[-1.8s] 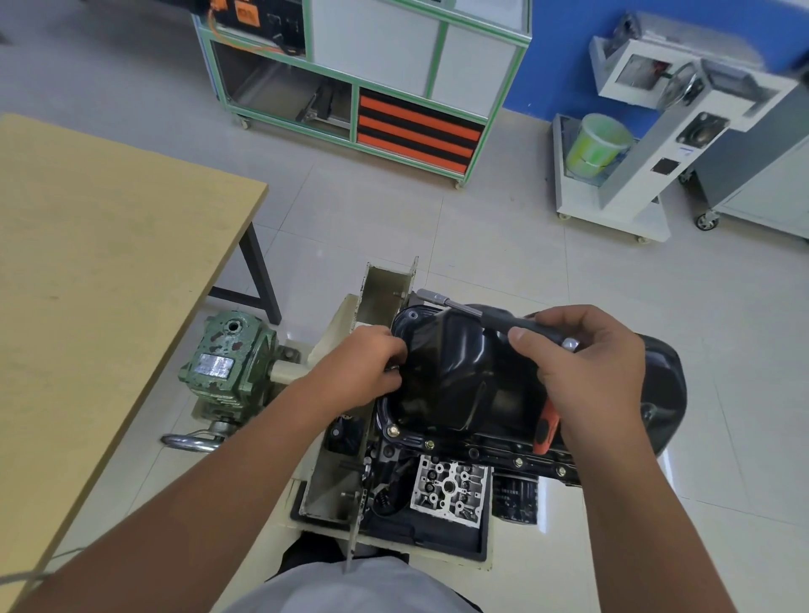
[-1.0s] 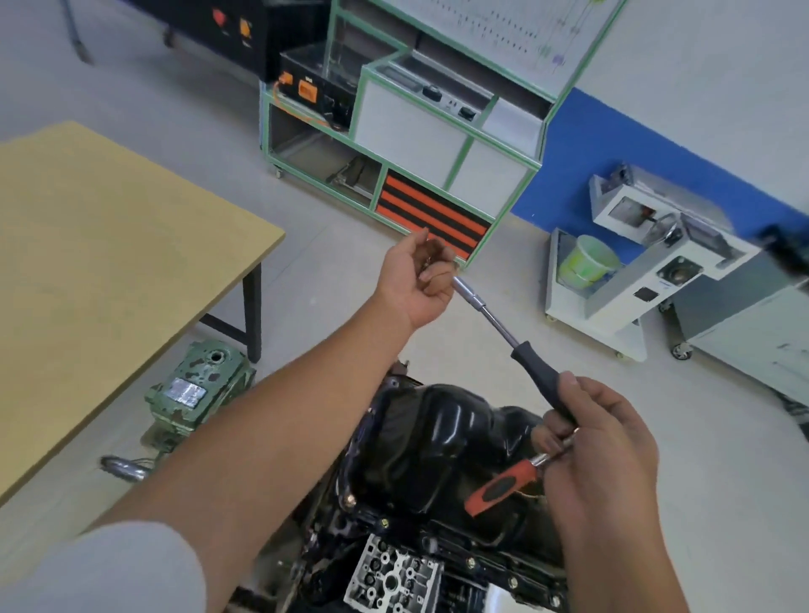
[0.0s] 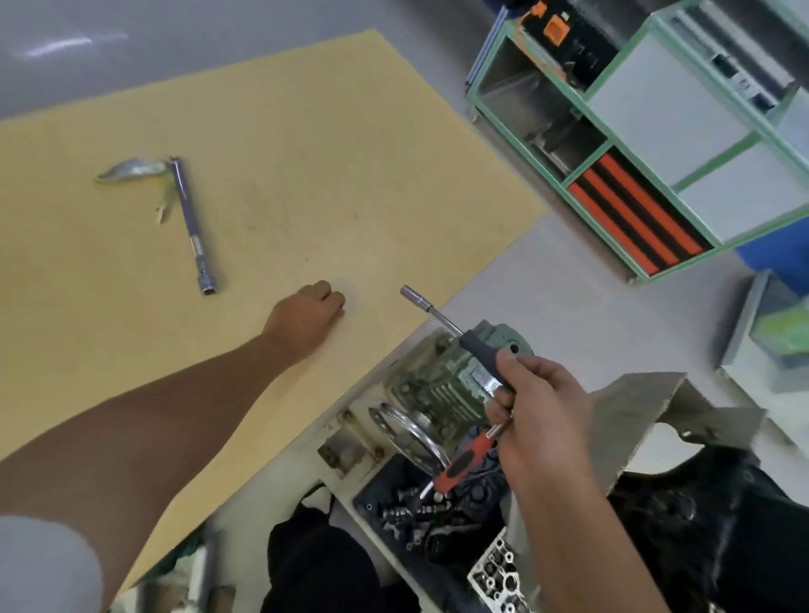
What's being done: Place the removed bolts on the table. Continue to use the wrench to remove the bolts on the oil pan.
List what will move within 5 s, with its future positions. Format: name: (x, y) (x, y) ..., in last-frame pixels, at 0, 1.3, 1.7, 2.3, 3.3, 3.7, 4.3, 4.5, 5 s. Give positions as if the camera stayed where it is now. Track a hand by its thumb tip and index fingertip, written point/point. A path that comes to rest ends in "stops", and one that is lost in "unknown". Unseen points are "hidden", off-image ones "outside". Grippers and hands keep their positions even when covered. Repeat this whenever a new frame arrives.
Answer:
red-handled ratchet wrench with socket extension: (493, 373) outside outside outside outside outside outside outside outside
left hand: (335, 306)/(329, 308) (774, 507)/(783, 484) outside outside outside outside outside outside outside
right hand: (496, 358)/(513, 363) outside outside outside outside outside outside outside outside

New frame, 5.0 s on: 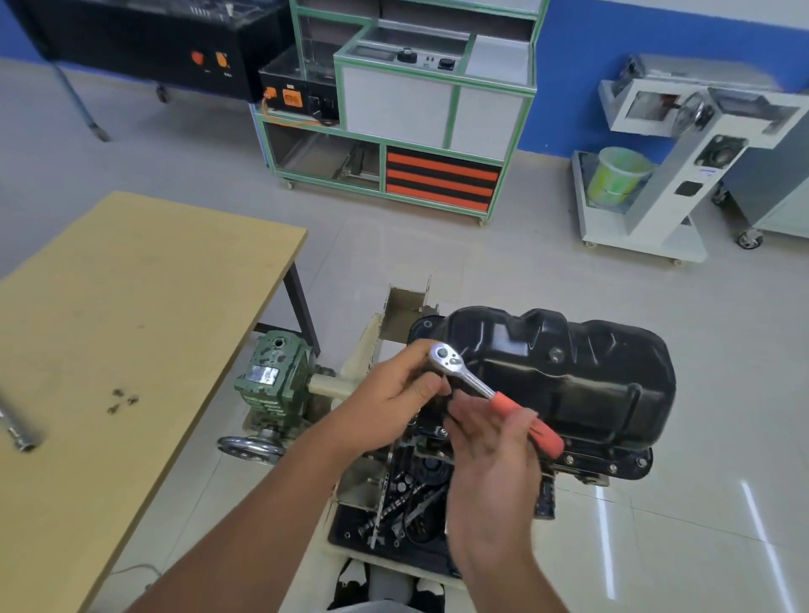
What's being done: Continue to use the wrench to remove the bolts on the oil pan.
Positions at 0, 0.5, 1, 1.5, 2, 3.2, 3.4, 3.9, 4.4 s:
red-handled ratchet wrench with socket extension: (478, 383) (447, 336) (467, 385) (455, 363) (457, 351) (466, 371) (441, 366) (459, 403) (459, 400)
left hand: (440, 376)/(458, 359) (427, 384)/(431, 352) (428, 391)/(436, 364) (431, 398)/(442, 365) (433, 396)/(444, 370) (444, 391)/(451, 365) (443, 396)/(444, 378) (450, 395)/(453, 377) (459, 387)/(461, 370)
right hand: (518, 406)/(474, 393) (475, 286)/(447, 319) (545, 387)/(536, 404) (480, 311)/(487, 355) (507, 345)/(472, 354) (487, 379)/(497, 387) (474, 376)/(474, 377) (455, 444)/(496, 445) (455, 442)/(483, 446)

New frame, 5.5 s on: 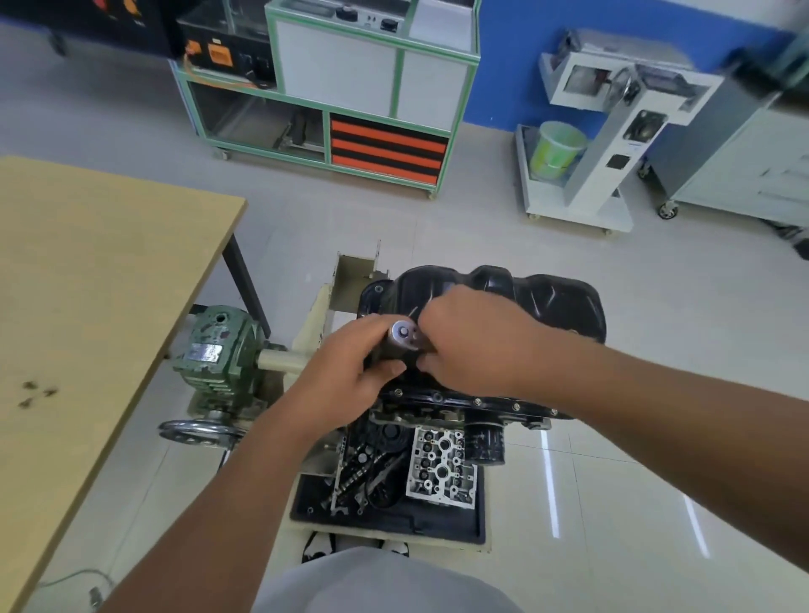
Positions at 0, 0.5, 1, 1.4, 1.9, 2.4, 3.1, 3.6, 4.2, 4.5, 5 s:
red-handled ratchet wrench with socket extension: (415, 337) (402, 343) (407, 325) (415, 311) (398, 304) (386, 289) (395, 293) (332, 302) (436, 290) (374, 272) (403, 280)
left hand: (399, 361)/(416, 327) (382, 345)/(389, 319) (383, 340)/(385, 319) (379, 363)/(394, 348) (394, 361)/(399, 354) (383, 364)/(387, 365) (357, 363)/(362, 383) (366, 367)/(364, 371) (380, 359)/(383, 359) (370, 369)/(365, 375) (368, 372)/(367, 383)
right hand: (422, 355)/(443, 351) (427, 388)/(442, 380) (423, 350)/(438, 330) (425, 268)/(396, 286) (383, 274)/(376, 292) (362, 276)/(364, 288) (356, 292)/(370, 259) (321, 327)/(289, 276) (398, 275)/(438, 244) (351, 282)/(354, 235) (371, 286)/(381, 240)

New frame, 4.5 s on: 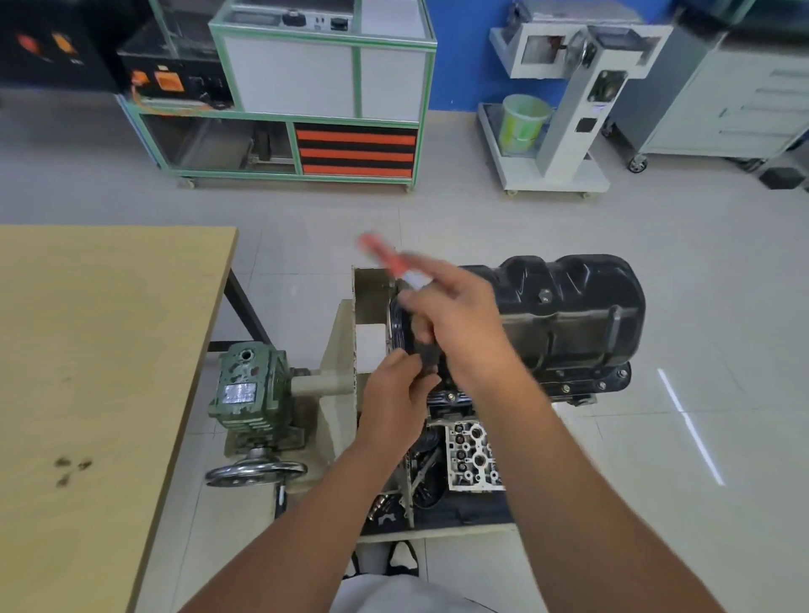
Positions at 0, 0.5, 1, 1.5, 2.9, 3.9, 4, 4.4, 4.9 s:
red-handled ratchet wrench with socket extension: (417, 284) (448, 288) (416, 301) (497, 313) (455, 332) (453, 321) (451, 347) (469, 374) (460, 328)
left hand: (423, 380)/(423, 388) (422, 383)/(426, 396) (429, 385)/(421, 385) (458, 360)/(488, 345) (443, 368)/(446, 340) (439, 368)/(442, 350) (438, 373)/(442, 361) (438, 374)/(456, 361) (440, 363)/(448, 344)
right hand: (406, 300)/(399, 252) (426, 301)/(427, 253) (406, 312)/(396, 269) (457, 305)/(441, 320) (484, 344)/(479, 336) (489, 325)/(482, 317) (463, 385)/(471, 376) (446, 388)/(459, 367) (476, 346)/(461, 338)

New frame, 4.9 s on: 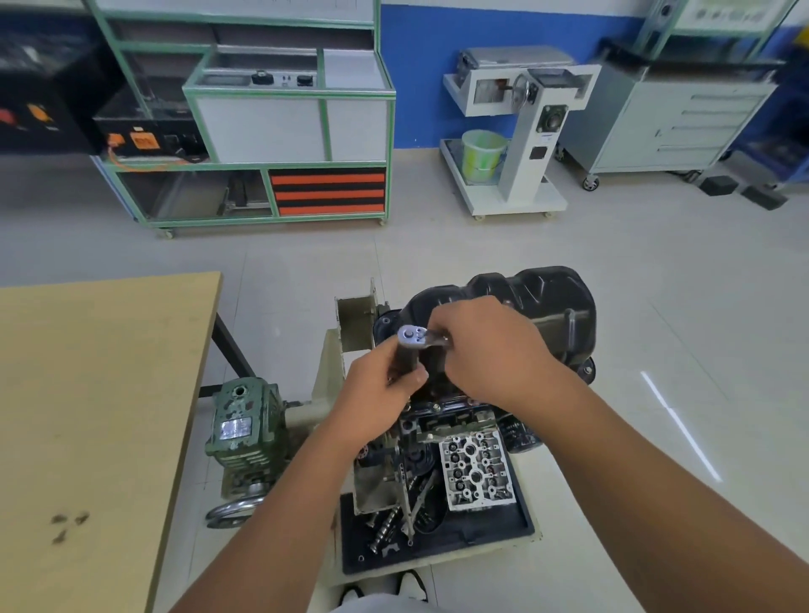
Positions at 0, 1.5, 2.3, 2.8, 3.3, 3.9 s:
red-handled ratchet wrench with socket extension: (434, 339) (430, 359) (437, 350) (433, 355) (424, 341) (428, 348)
left hand: (421, 373)/(426, 354) (420, 385)/(425, 366) (427, 377)/(434, 357) (422, 383)/(428, 358) (392, 424)/(388, 402) (396, 425)/(406, 401)
right hand: (447, 351)/(434, 346) (438, 391)/(440, 385) (447, 366)/(430, 343) (428, 383)/(430, 372) (378, 349)/(439, 349) (437, 356)/(419, 340)

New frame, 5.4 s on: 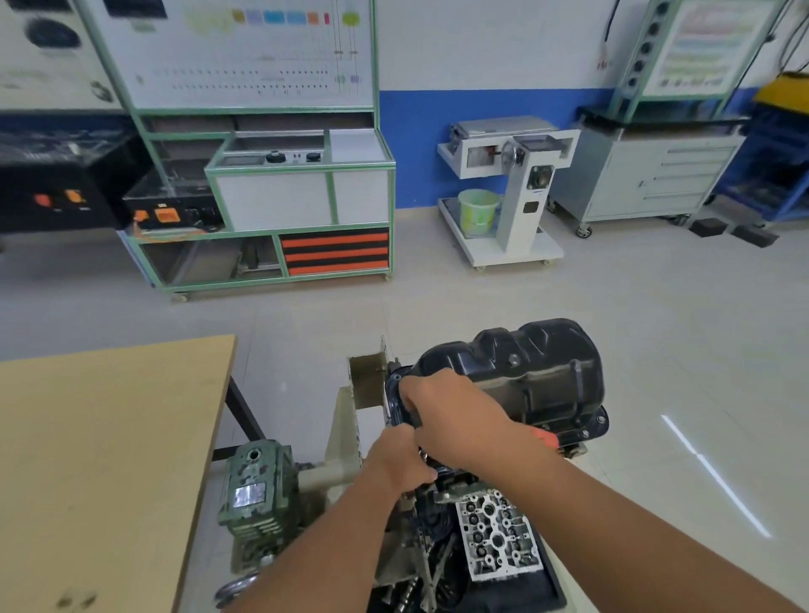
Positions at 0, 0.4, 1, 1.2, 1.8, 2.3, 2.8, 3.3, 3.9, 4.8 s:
red-handled ratchet wrench with socket extension: (461, 421) (436, 439) (436, 432) (438, 433) (437, 414) (440, 410) (447, 414) (484, 426) (510, 447) (235, 491)
single small bolt: hidden hidden hidden hidden hidden hidden hidden (422, 463) (418, 455) (176, 503)
left hand: (425, 474)/(418, 467) (409, 467)/(416, 449) (420, 475)/(414, 458) (414, 499)/(413, 461) (426, 477)/(421, 474) (422, 474)/(424, 468) (430, 475)/(423, 465) (432, 467)/(422, 463) (427, 464)/(426, 458) (163, 492)/(176, 497)
right hand: (437, 419)/(423, 409) (418, 407)/(433, 409) (414, 425)/(414, 408) (432, 395)/(424, 392) (443, 418)/(428, 399) (432, 420)/(431, 404) (460, 417)/(440, 407) (466, 436)/(476, 427) (492, 444)/(506, 443) (228, 477)/(237, 480)

